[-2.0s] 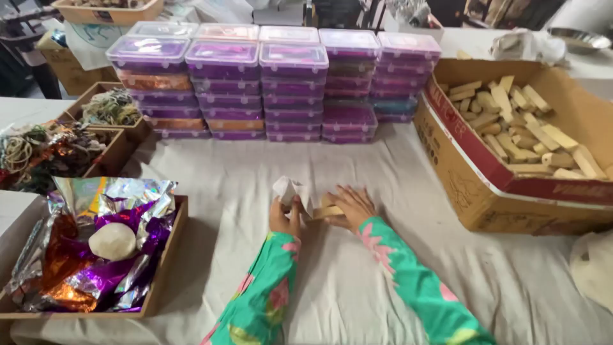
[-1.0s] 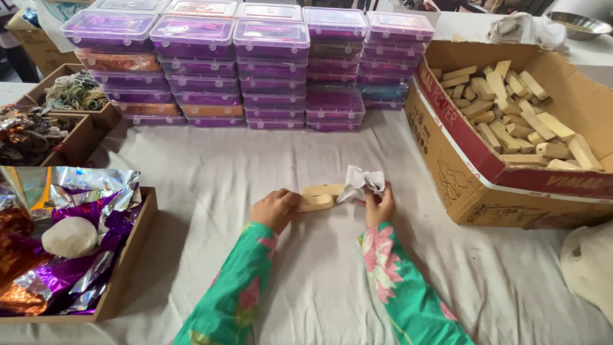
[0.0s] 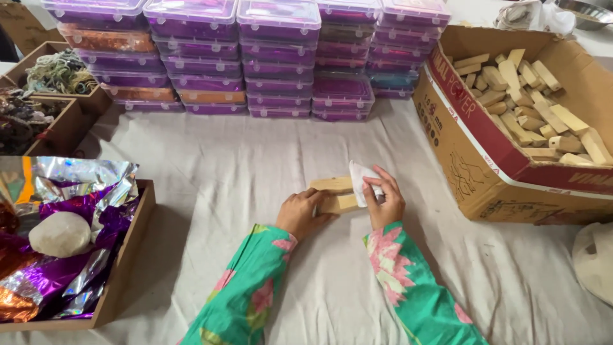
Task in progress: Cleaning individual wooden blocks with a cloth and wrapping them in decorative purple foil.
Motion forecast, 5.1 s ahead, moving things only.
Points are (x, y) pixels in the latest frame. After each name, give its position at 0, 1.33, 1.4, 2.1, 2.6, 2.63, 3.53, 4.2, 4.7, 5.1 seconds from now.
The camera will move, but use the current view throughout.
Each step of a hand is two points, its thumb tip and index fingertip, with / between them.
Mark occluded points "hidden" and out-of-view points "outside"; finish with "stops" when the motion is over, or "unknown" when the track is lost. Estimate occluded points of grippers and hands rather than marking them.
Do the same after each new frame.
small white cloth: (362, 181) (323, 204) (327, 199) (351, 191) (357, 190) (354, 191) (336, 196) (352, 188) (352, 190) (385, 179)
left hand: (335, 218)/(331, 199) (325, 212)/(322, 186) (325, 212)/(319, 181) (333, 213)/(322, 195) stops
right hand: (367, 183)/(368, 178) (335, 212)/(326, 206) (338, 210)/(328, 203) (360, 200)/(350, 193) (362, 199)/(354, 192) (358, 201)/(350, 195) (346, 202)/(337, 197) (359, 198)/(350, 192) (361, 198)/(351, 189) (389, 187)/(417, 160)

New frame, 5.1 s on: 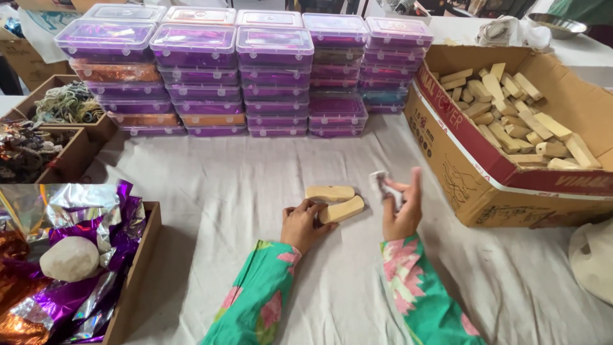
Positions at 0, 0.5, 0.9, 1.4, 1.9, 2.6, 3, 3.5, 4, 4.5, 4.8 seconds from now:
small white cloth: (385, 188) (350, 203) (337, 205) (335, 206) (330, 209) (353, 198) (341, 202) (338, 208) (336, 207) (336, 209) (328, 214)
right hand: (390, 195)/(414, 168) (357, 210)/(347, 204) (347, 216)/(336, 210) (343, 217)/(333, 212) (339, 217)/(329, 212) (361, 208)/(351, 199) (348, 212)/(338, 206) (344, 215)/(334, 210) (346, 214)/(334, 209) (343, 217)/(333, 212) (335, 222)/(327, 217)

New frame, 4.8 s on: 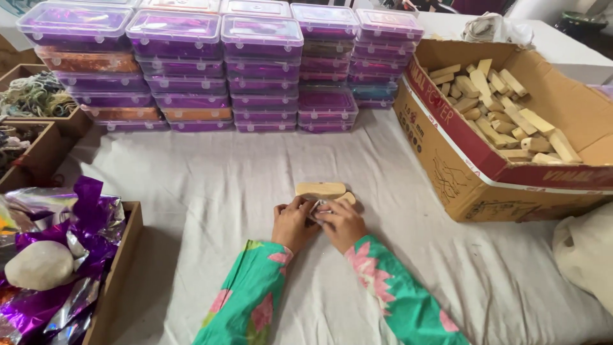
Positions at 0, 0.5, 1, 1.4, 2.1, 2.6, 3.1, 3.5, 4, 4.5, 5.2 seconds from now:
small white cloth: (319, 211) (319, 209) (318, 208) (331, 203) (318, 209) (318, 212) (314, 213) (319, 210) (320, 210) (320, 212) (316, 204)
right hand: (327, 219)/(318, 214) (327, 220)/(319, 213) (326, 223)/(318, 214) (343, 210)/(332, 205) (327, 219)/(321, 216) (326, 221)/(320, 219) (321, 221)/(314, 216) (329, 222)/(321, 217) (329, 221)/(319, 216) (329, 224)/(319, 219) (333, 219)/(322, 208)

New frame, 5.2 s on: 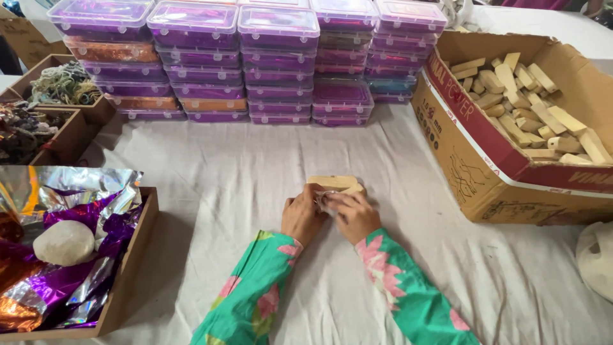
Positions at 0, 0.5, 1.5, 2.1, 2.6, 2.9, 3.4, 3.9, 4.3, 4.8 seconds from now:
small white cloth: (324, 199) (325, 202) (330, 201) (326, 201) (327, 201) (360, 191) (359, 191) (357, 191) (360, 192) (331, 206)
left hand: (325, 209)/(319, 189) (325, 212)/(321, 186) (328, 213)/(325, 187) (323, 214)/(324, 188) (325, 215)/(326, 187) (327, 213)/(326, 186) (326, 214)/(325, 186) (328, 215)/(326, 186) (323, 208)/(332, 192) (331, 215)/(326, 183)
right hand: (340, 214)/(329, 203) (336, 215)/(326, 209) (345, 211)/(335, 199) (337, 216)/(328, 208) (341, 213)/(333, 204) (366, 200)/(354, 189) (363, 199)/(353, 190) (366, 201)/(356, 190) (368, 194)/(359, 184) (342, 220)/(334, 211)

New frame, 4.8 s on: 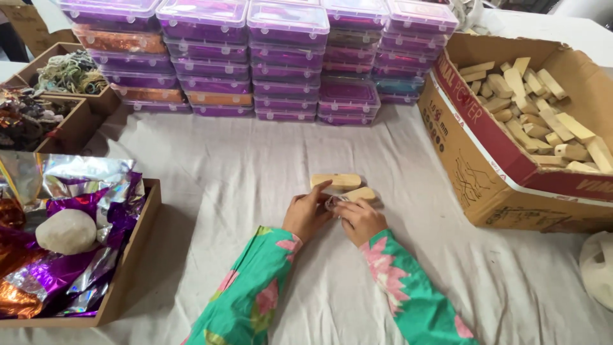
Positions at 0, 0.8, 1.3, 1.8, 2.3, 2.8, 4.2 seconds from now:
small white cloth: (335, 203) (362, 193) (364, 192) (358, 192) (347, 193) (342, 198) (358, 188)
pale wooden block: (355, 196) (343, 200) (344, 200) (344, 200) (342, 201) (347, 199) (339, 197)
left hand: (335, 212)/(331, 180) (334, 217)/(326, 175) (336, 217)/(327, 176) (334, 217)/(329, 179) (337, 215)/(331, 188) (337, 211)/(323, 201) (325, 206)/(323, 179)
right hand: (345, 218)/(338, 209) (370, 197)/(359, 190) (371, 197)/(361, 191) (365, 198)/(353, 194) (359, 199)/(350, 196) (353, 205)/(341, 199) (369, 198)/(357, 187)

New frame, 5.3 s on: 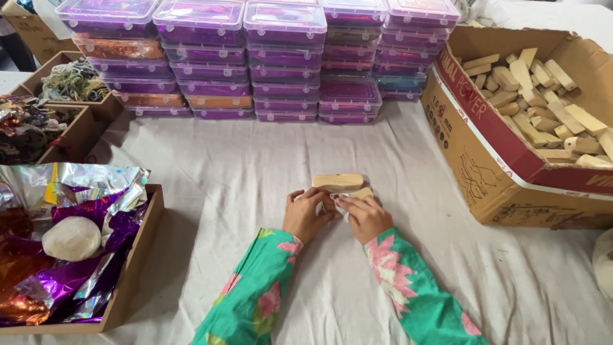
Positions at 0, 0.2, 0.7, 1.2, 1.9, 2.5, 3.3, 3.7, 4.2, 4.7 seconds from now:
small white cloth: (339, 202) (362, 189) (362, 191) (355, 192) (363, 192) (338, 194) (373, 186) (373, 190) (323, 204) (337, 199)
pale wooden block: (353, 196) (344, 200) (345, 202) (340, 201) (341, 201) (349, 193) (383, 185) (381, 185) (388, 190) (388, 190)
pale wooden block: (337, 181) (337, 181) (337, 181) (337, 181) (337, 181) (337, 181) (338, 180) (333, 182) (344, 196) (344, 195)
left hand: (337, 216)/(329, 199) (335, 211)/(327, 193) (335, 214)/(326, 186) (333, 213)/(325, 184) (334, 213)/(327, 186) (333, 212)/(331, 189) (325, 205)/(324, 183) (322, 205)/(320, 192) (327, 213)/(317, 189) (326, 212)/(318, 187)
right hand: (351, 213)/(339, 200) (370, 200)/(358, 191) (369, 202)/(359, 195) (363, 202)/(354, 195) (368, 204)/(359, 196) (341, 210)/(340, 197) (373, 198)/(370, 186) (373, 199)/(368, 187) (337, 215)/(328, 205) (347, 213)/(335, 201)

